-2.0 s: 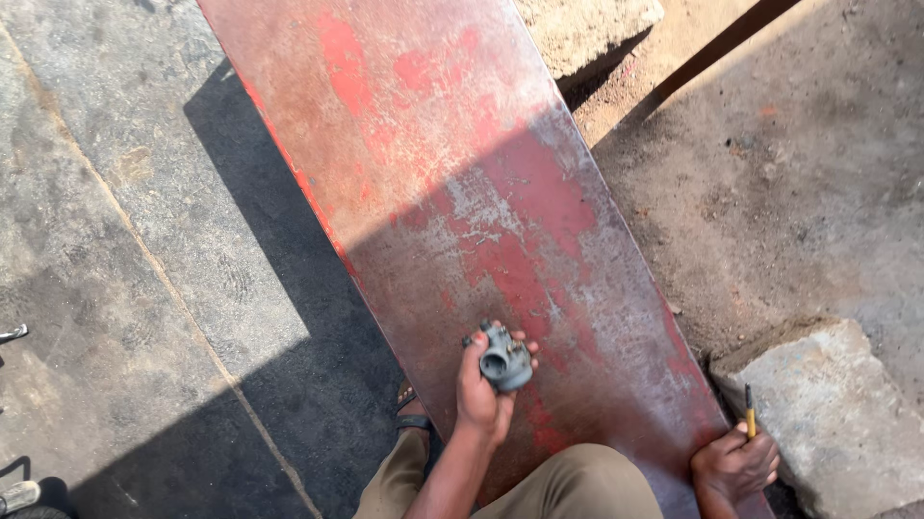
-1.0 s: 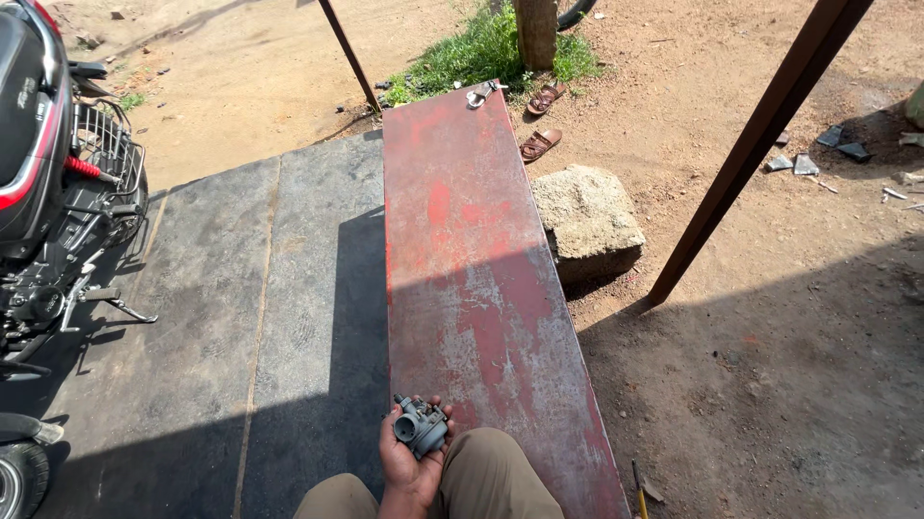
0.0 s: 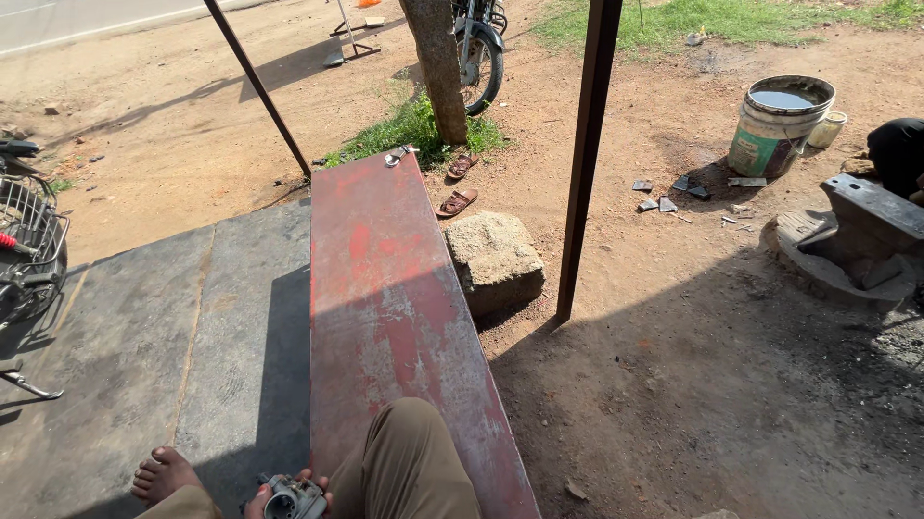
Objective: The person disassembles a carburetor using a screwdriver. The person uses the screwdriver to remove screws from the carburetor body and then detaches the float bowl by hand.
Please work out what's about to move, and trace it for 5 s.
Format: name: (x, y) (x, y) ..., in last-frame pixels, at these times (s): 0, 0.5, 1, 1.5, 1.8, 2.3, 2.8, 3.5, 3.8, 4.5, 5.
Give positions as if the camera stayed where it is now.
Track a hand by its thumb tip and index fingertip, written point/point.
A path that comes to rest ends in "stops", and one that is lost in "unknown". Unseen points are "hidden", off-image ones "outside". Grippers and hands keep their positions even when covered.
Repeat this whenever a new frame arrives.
grey metal carburetor: (293, 499) (390, 494) (613, 473) (638, 378) (550, 283) (565, 340) (588, 379) (636, 446) (646, 454) (672, 482) (681, 464)
yellow-sleeved screwdriver shaft: hidden hidden hidden hidden hidden (651, 308) (554, 279) (661, 337) (664, 342) (682, 370) (664, 374)
green screwdriver handle: hidden hidden hidden hidden outside (675, 398) (608, 402) (738, 300) (758, 284) (756, 303) (794, 303)
left hand: (255, 461)/(275, 457) (368, 474)/(377, 448) (601, 453)/(595, 399) (607, 350)/(633, 339) (525, 261)/(547, 250) (545, 322)/(548, 302) (551, 355)/(578, 308) (631, 402)/(661, 352) (646, 411)/(675, 379) (686, 453)/(701, 419) (687, 463)/(695, 433)
right hand: (579, 393)/(594, 398) (520, 317)/(535, 306) (497, 310)/(501, 282) (735, 343)/(762, 314) outside (665, 410)/(667, 360) (596, 413)/(600, 361) (747, 275)/(735, 256) (742, 301)/(754, 260) (751, 320)/(797, 274) (796, 314)/(820, 283)

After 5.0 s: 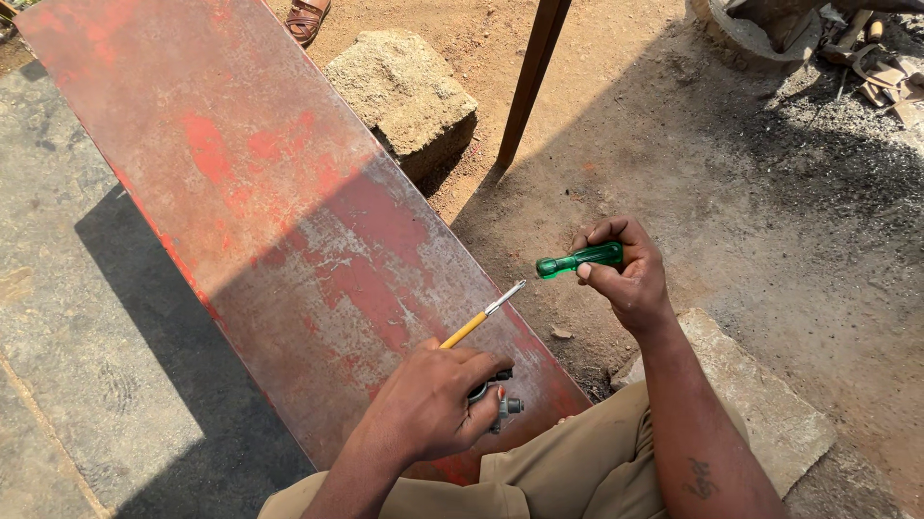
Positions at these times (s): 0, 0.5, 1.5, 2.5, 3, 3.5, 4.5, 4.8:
grey metal carburetor: (495, 402) (488, 393) (507, 387) (361, 303) (360, 283) (278, 277) (267, 280) (270, 279)
yellow-sleeved screwdriver shaft: (472, 324) (462, 321) (472, 320) (557, 148) (456, 239) (371, 350) (369, 356) (368, 359)
green screwdriver handle: (580, 261) (556, 270) (542, 269) (599, 237) (501, 322) (443, 395) (450, 413) (451, 416)
left hand: (497, 398)/(506, 374) (486, 388)/(487, 370) (500, 384)/(510, 353) (331, 286)/(354, 260) (330, 269)/(349, 249) (212, 273)/(265, 248) (206, 289)/(246, 252) (189, 296)/(250, 245)
right hand: (584, 270)/(593, 241) (567, 279)/(571, 249) (542, 265)/(547, 234) (606, 226)/(610, 225) (493, 316)/(479, 282) (444, 399)/(425, 366) (442, 392)/(415, 382) (442, 394)/(413, 384)

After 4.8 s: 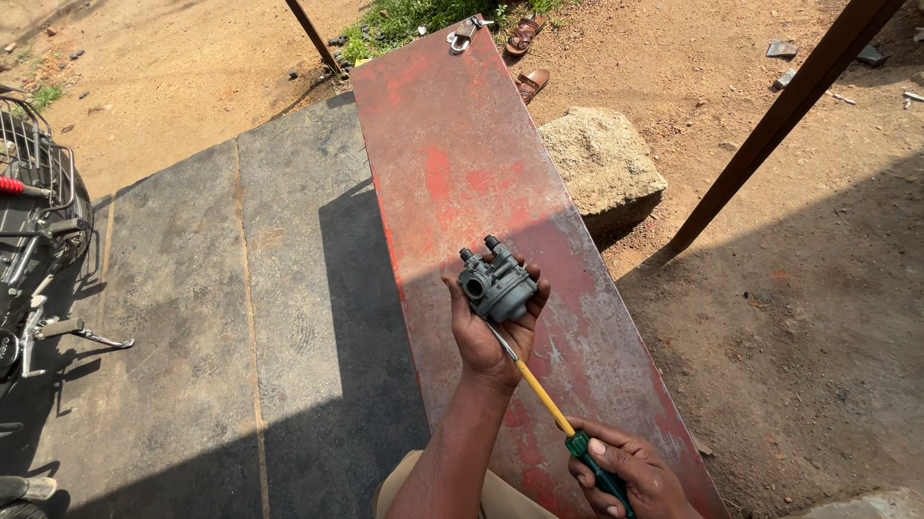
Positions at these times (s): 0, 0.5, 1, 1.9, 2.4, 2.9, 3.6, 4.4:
green screwdriver handle: (599, 469) (600, 467) (599, 468) (596, 437) (590, 441) (609, 473) (595, 462) (609, 474)
left hand: (440, 279)/(491, 253) (448, 279)/(494, 255) (470, 290)/(496, 257) (477, 296)/(499, 272) (471, 296)/(494, 267) (476, 296)/(503, 268) (472, 294)/(501, 265) (477, 296)/(509, 268)
right hand: (598, 443)/(566, 423) (601, 439)/(565, 423) (600, 439)/(563, 425) (593, 449)/(586, 403) (591, 454)/(580, 406) (600, 447)/(572, 416) stops

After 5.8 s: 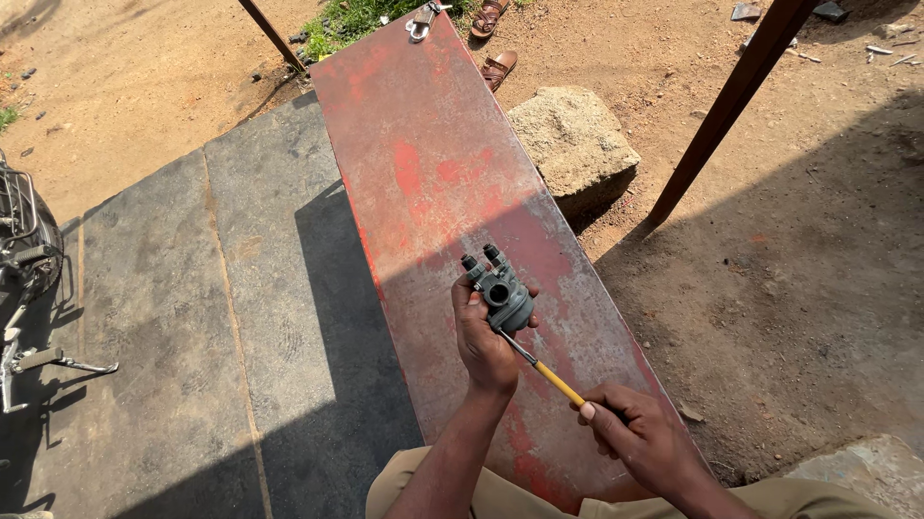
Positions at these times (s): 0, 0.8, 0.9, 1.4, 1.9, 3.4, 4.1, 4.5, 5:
grey metal carburetor: (501, 294) (512, 307) (509, 302) (513, 301) (514, 303) (594, 328) (523, 291) (471, 278) (476, 279)
yellow-sleeved screwdriver shaft: (550, 376) (573, 359) (570, 362) (547, 385) (551, 385) (655, 338) (631, 317) (534, 343) (530, 348)
green screwdriver handle: hidden (635, 463) (627, 470) (627, 498) (645, 508) (645, 428) (618, 414) (585, 409) (581, 408)
left hand: (469, 296)/(493, 275) (487, 299)/(514, 291) (483, 300)/(511, 291) (478, 296)/(505, 289) (481, 301)/(509, 287) (592, 340)/(590, 297) (524, 296)/(524, 274) (460, 267)/(474, 261) (471, 269)/(481, 263)
right hand: (589, 407)/(583, 407) (594, 398)/(571, 388) (593, 400)/(570, 386) (577, 418)/(551, 399) (575, 424)/(554, 398) (618, 371)/(622, 339) (621, 361)/(622, 332) (588, 414)/(568, 370) (575, 418)/(568, 373)

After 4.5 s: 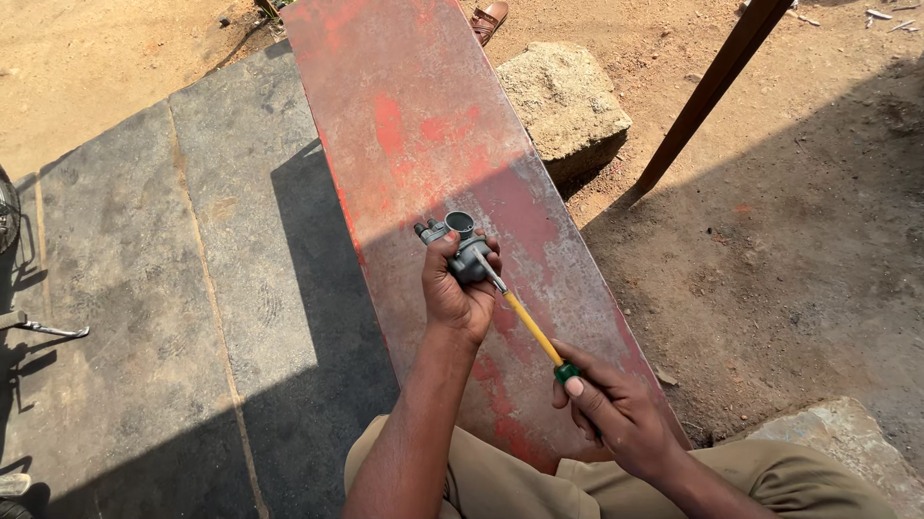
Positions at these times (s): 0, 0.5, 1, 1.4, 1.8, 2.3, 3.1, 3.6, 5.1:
grey metal carburetor: (461, 247) (465, 248) (472, 248) (472, 247) (490, 253) (527, 267) (543, 276) (549, 280) (472, 248)
yellow-sleeved screwdriver shaft: (523, 314) (519, 319) (527, 320) (535, 315) (553, 331) (574, 337) (582, 347) (599, 382) (588, 287)
green screwdriver handle: (572, 379) (568, 378) (574, 379) (592, 370) (602, 379) (632, 434) (627, 434) (636, 460) (604, 368)
left hand: (449, 235)/(463, 230) (460, 237)/(470, 232) (471, 239)/(470, 234) (478, 240)/(468, 232) (504, 250)/(483, 240) (548, 272)/(512, 246) (565, 285)/(529, 258) (576, 293)/(538, 261) (469, 255)/(463, 226)
right hand: (575, 384)/(557, 342) (562, 388)/(557, 344) (573, 380)/(556, 347) (579, 374)/(572, 334) (568, 376)/(579, 361) (580, 352)/(568, 358) (575, 352)/(578, 356) (579, 350)/(579, 357) (597, 320)/(585, 318)

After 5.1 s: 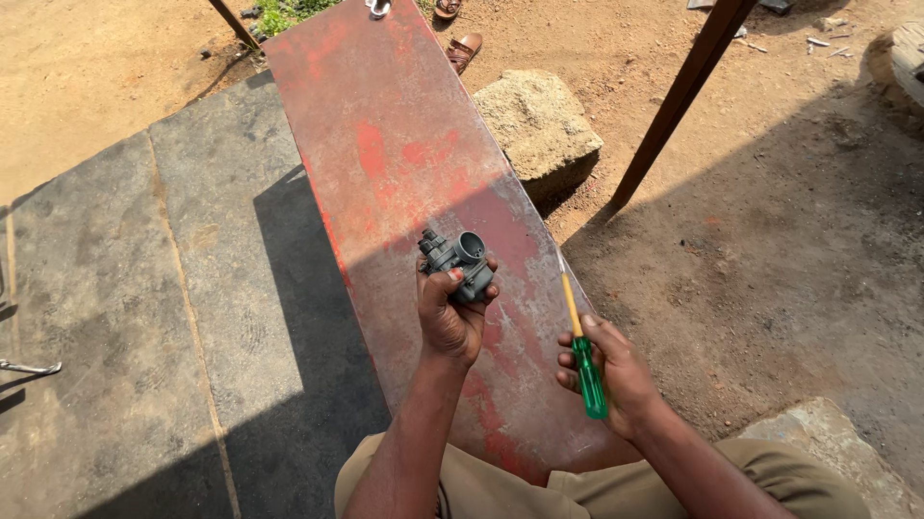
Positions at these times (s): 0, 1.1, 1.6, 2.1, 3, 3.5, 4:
grey metal carburetor: (458, 265) (416, 262) (417, 260) (410, 263) (426, 265) (429, 267) (436, 268)
yellow-sleeved screwdriver shaft: (570, 301) (492, 316) (497, 312) (498, 330) (512, 330) (518, 331) (521, 335)
left hand: (455, 272)/(448, 245) (404, 262)/(411, 250) (407, 261)/(411, 247) (406, 276)/(398, 243) (420, 276)/(416, 247) (426, 280)/(418, 246) (434, 279)/(429, 249)
right hand: (581, 333)/(570, 331) (568, 387)/(568, 350) (572, 384)/(573, 347) (567, 386)/(560, 367) (585, 382)/(567, 358) (578, 385)/(569, 361) (569, 391)/(570, 364)

